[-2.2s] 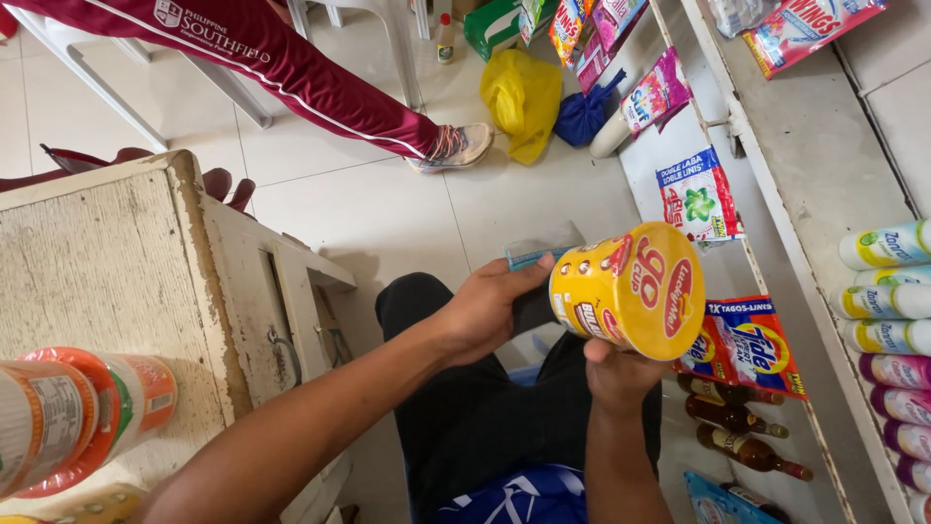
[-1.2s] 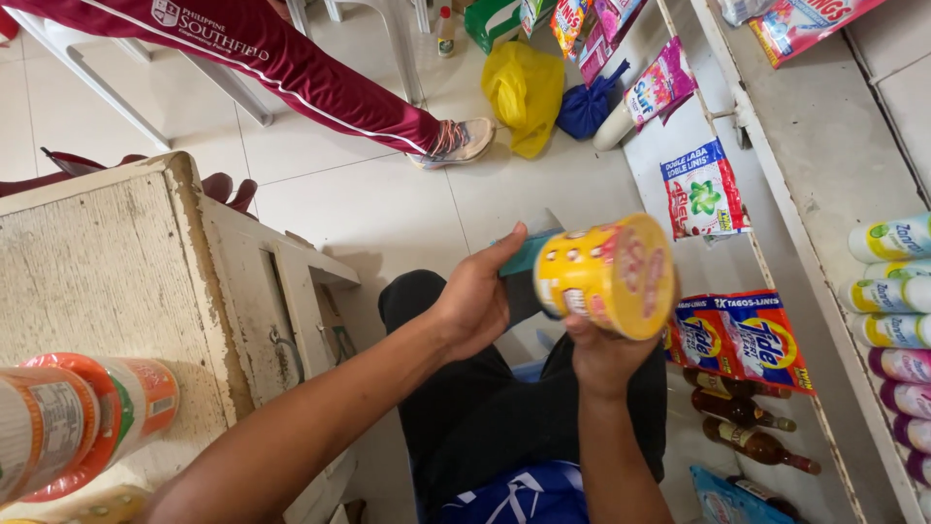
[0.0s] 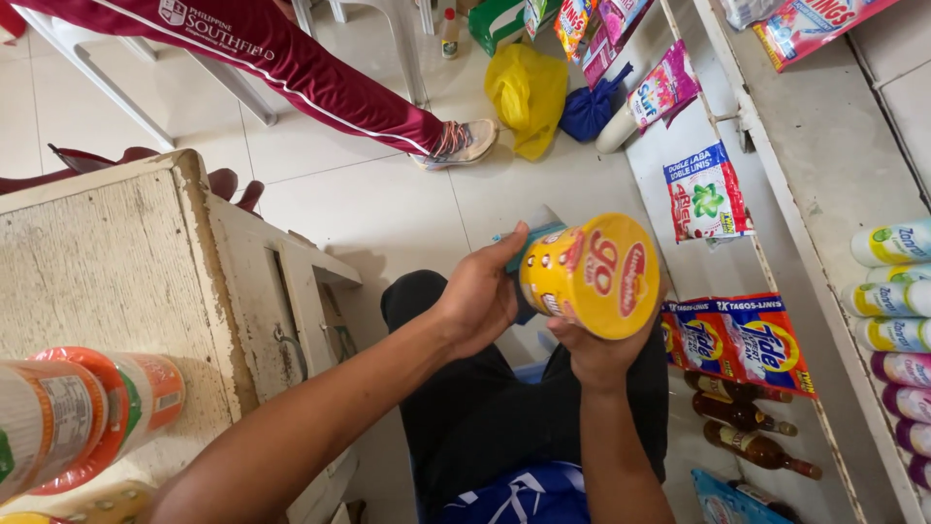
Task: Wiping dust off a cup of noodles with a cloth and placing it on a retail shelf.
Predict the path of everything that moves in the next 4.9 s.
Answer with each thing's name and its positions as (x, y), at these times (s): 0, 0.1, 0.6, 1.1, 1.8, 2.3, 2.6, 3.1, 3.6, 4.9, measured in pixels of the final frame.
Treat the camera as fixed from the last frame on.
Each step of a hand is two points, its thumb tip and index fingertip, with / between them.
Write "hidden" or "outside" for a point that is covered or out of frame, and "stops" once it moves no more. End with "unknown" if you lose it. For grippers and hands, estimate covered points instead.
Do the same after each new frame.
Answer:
yellow Lucky Me noodle cup: (589, 275) (601, 268) (580, 274) (581, 270) (589, 270) (604, 268) (589, 272) (615, 265) stops
blue and grey cloth: (519, 266) (526, 271) (524, 243) (521, 244) (520, 262) (526, 257) (521, 251) (531, 254) (531, 252) (537, 258)
left hand: (522, 220)/(551, 243) (526, 221)/(556, 241) (542, 222)/(564, 255) (533, 213)/(549, 251) (523, 203)/(546, 244) (515, 204)/(542, 239) (528, 204)/(554, 236) (528, 218)/(546, 243) (551, 238)/(564, 243) (551, 236)/(557, 278)
right hand: (539, 321)/(644, 262) (550, 301)/(659, 256) (537, 323)/(614, 258) (551, 319)/(606, 260) (560, 316)/(612, 259) (599, 311)/(632, 257) (590, 313)/(609, 259) (624, 306)/(653, 244) (625, 300)/(651, 241) (612, 300)/(661, 254)

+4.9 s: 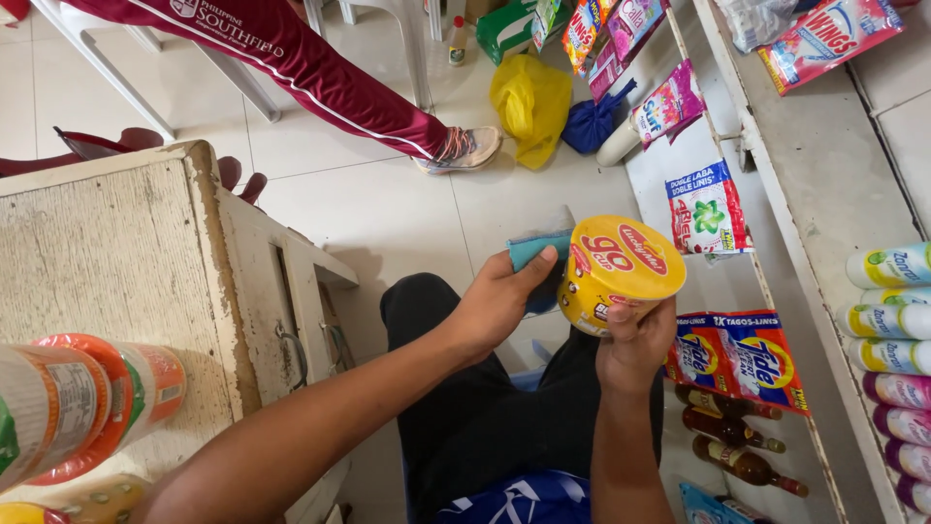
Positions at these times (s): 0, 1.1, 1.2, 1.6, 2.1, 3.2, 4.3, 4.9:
left hand: (558, 237)/(562, 279) (562, 250)/(572, 277) (569, 263)/(578, 281) (552, 259)/(559, 281) (558, 254)/(563, 283) (546, 252)/(559, 274) stops
right hand: (612, 304)/(662, 261) (591, 315)/(670, 261) (596, 322)/(672, 275) (606, 310)/(683, 265) (581, 319)/(663, 266) (592, 311)/(661, 266) (579, 309)/(668, 264) (569, 300)/(670, 263)

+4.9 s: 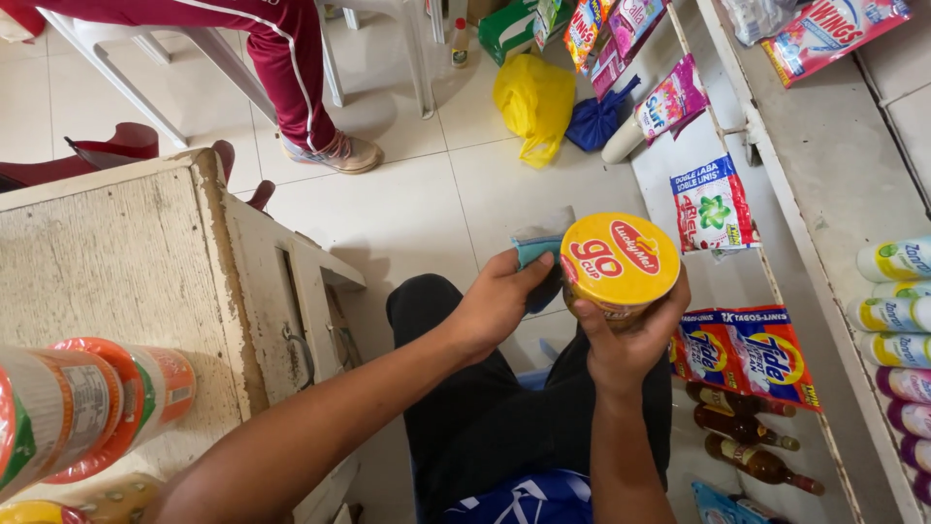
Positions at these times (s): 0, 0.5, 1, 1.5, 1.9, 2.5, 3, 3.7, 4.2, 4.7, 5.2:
yellow Lucky Me noodle cup: (618, 269) (634, 259) (636, 258) (631, 262) (634, 262) (635, 263) (628, 262) (616, 269) (625, 276) (643, 265) (621, 270)
blue and grey cloth: (541, 262) (549, 266) (547, 263) (546, 264) (547, 264) (545, 261) (544, 262) (539, 265) (538, 275) (541, 279) (532, 285)
left hand: (551, 250)/(564, 272) (549, 252)/(562, 269) (540, 243)/(557, 261) (549, 248)/(561, 270) (546, 244)/(558, 265) (538, 242)/(551, 262) (540, 242)/(555, 258) (548, 248)/(556, 271) (544, 254)/(552, 268) (532, 247)/(540, 259) (544, 248)/(554, 261)
right hand: (572, 298)/(673, 260) (581, 278)/(690, 251) (583, 275)/(692, 251) (584, 284)/(684, 254) (587, 283)/(685, 254) (587, 283)/(686, 255) (580, 284)/(677, 254) (580, 305)/(669, 261) (577, 316)/(666, 278) (598, 293)/(693, 265) (582, 307)/(675, 266)

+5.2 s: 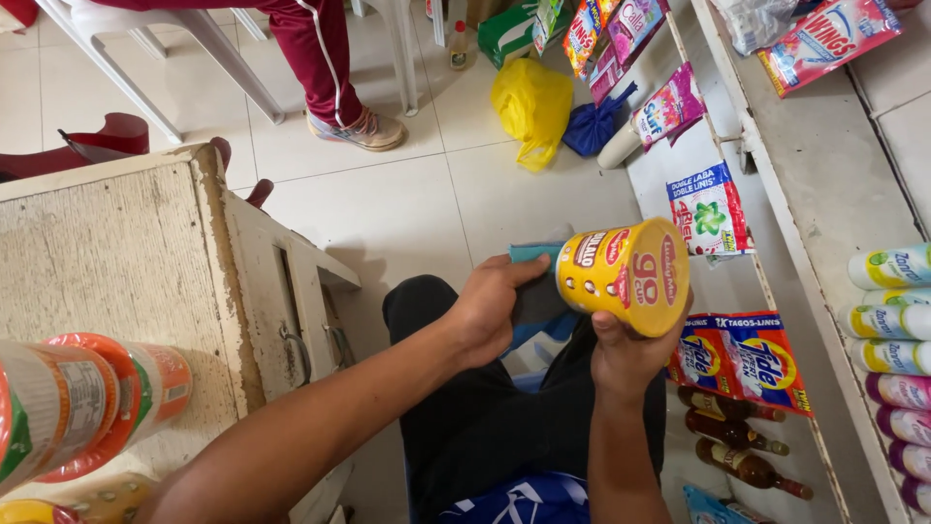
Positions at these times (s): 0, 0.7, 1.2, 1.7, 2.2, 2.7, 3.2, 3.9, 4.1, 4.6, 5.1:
yellow Lucky Me noodle cup: (624, 275) (610, 282) (631, 278) (643, 273) (620, 278) (617, 280) (631, 276) (606, 285) (618, 281) (611, 287) (630, 281)
blue and grey cloth: (537, 288) (530, 294) (539, 277) (549, 292) (542, 299) (534, 283) (540, 281) (529, 293) (542, 304) (532, 296) (541, 307)
right hand: (585, 311)/(678, 272) (578, 327)/(666, 278) (594, 317)/(686, 279) (604, 311)/(698, 275) (580, 321)/(679, 271) (584, 326)/(674, 274) (602, 320)/(682, 274) (561, 336)/(654, 272) (574, 326)/(663, 268) (568, 344)/(661, 274) (591, 331)/(681, 267)

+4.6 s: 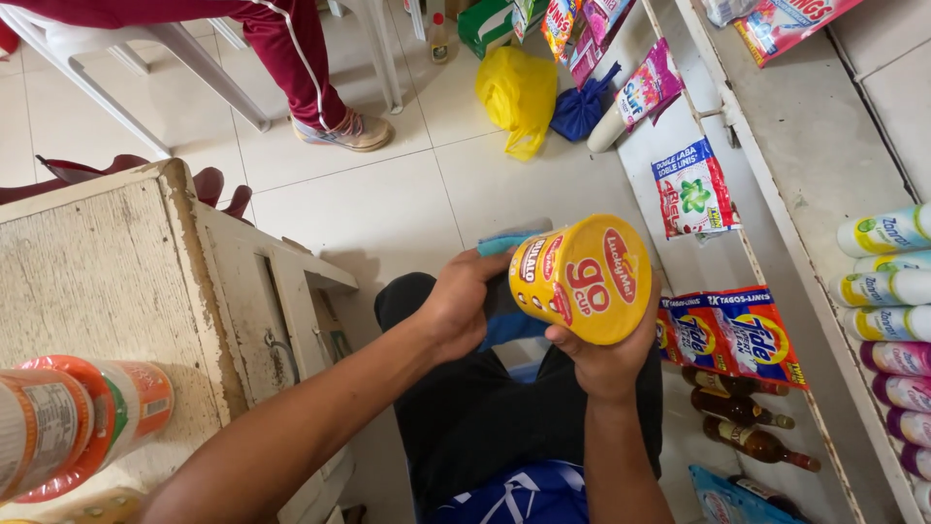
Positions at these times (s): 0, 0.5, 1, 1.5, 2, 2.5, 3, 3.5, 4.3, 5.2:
yellow Lucky Me noodle cup: (583, 277) (600, 269) (567, 289) (586, 270) (583, 270) (563, 285) (569, 283) (586, 277) (587, 264) (586, 290)
blue and grey cloth: (502, 291) (512, 302) (499, 306) (507, 308) (498, 296) (488, 293) (497, 305) (513, 319) (511, 272) (556, 258)
left hand: (520, 243)/(529, 251) (521, 254)/(531, 263) (521, 257)/(533, 266) (516, 262)/(526, 269) (503, 244)/(511, 254) (493, 240)/(503, 251) (508, 250)/(525, 262) (524, 268)/(537, 271) (511, 233)/(540, 249) (548, 298)/(569, 289)
right hand: (543, 337)/(633, 260) (564, 323)/(651, 252) (526, 353)/(618, 258) (545, 324)/(629, 255) (545, 321)/(628, 248) (521, 337)/(606, 251) (536, 340)/(608, 257) (545, 334)/(637, 262) (550, 304)/(652, 255) (533, 304)/(600, 255)

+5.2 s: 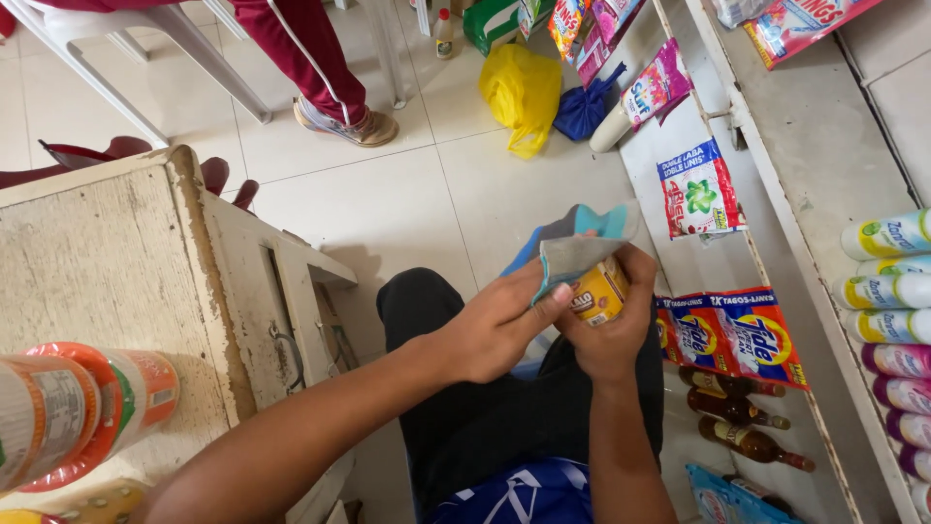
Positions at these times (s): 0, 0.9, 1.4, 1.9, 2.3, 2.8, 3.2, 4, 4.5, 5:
yellow Lucky Me noodle cup: (595, 284) (593, 282) (583, 276) (570, 256) (597, 251) (619, 252) (598, 254) (579, 266) (573, 260) (587, 250)
blue and grey cloth: (569, 250) (573, 245) (572, 238) (516, 261) (533, 251) (546, 251) (534, 247) (525, 241) (515, 238) (521, 260)
left hand: (560, 290)/(580, 282) (561, 288)/(586, 249) (562, 290)/(589, 249) (515, 205)/(537, 234) (539, 221)/(554, 262) (550, 245)/(567, 273) (547, 234)/(543, 294) (537, 220)/(550, 266) (518, 219)/(539, 258) (510, 201)/(540, 233)
right hand: (542, 297)/(611, 249) (559, 300)/(623, 244) (548, 288)/(597, 237) (544, 300)/(621, 233) (543, 280)/(641, 239) (587, 279)/(654, 240) (583, 289)/(641, 237) (608, 303)/(621, 245) (556, 297)/(620, 236) (617, 274)/(642, 237)

